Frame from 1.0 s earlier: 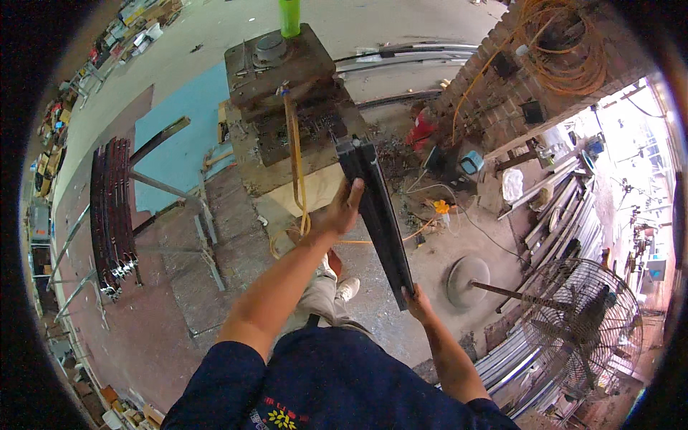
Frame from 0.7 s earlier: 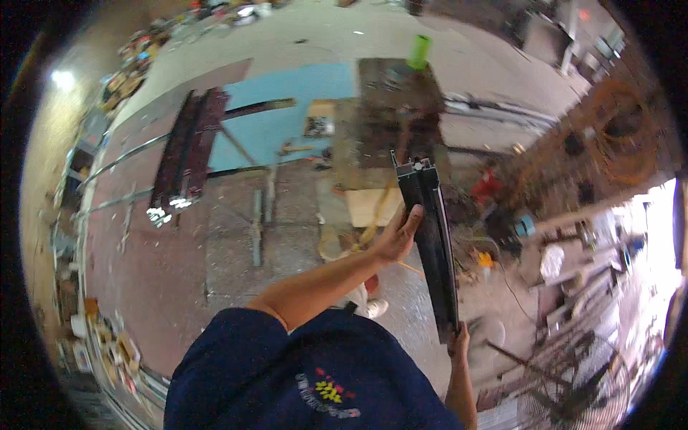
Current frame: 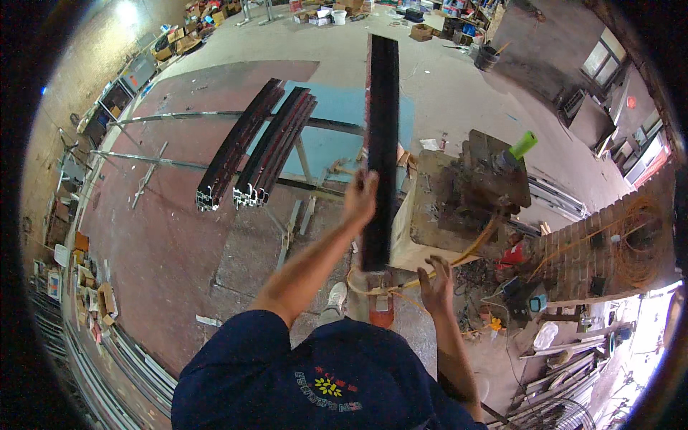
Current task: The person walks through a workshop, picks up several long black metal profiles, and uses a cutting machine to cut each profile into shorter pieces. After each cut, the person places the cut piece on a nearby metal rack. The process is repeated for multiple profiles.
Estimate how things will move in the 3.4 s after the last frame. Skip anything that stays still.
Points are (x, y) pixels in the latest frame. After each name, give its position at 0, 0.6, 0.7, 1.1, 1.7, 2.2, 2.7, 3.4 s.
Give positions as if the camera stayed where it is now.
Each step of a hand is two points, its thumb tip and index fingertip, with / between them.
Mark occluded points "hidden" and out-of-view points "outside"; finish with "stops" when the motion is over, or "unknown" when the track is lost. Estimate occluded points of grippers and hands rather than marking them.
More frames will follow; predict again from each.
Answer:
long black metal profile: (382, 153) (318, 159) (320, 154) stops
long black metal profile: (234, 142) (234, 142) (234, 142) (239, 135) (239, 106) (377, 226) (426, 361) outside
left hand: (375, 176)/(370, 172) (309, 181)/(306, 173) (311, 161)/(308, 153) (237, 153)/(217, 145) (217, 142)/(204, 121) (327, 193)/(360, 172) (447, 337)/(462, 332) (349, 314)/(347, 306)
right hand: (423, 272)/(431, 264) (409, 342)/(409, 346) (410, 344)/(411, 348) (415, 349)/(418, 353) (409, 318)/(413, 318) (420, 267)/(448, 243) (410, 397)/(410, 400) outside

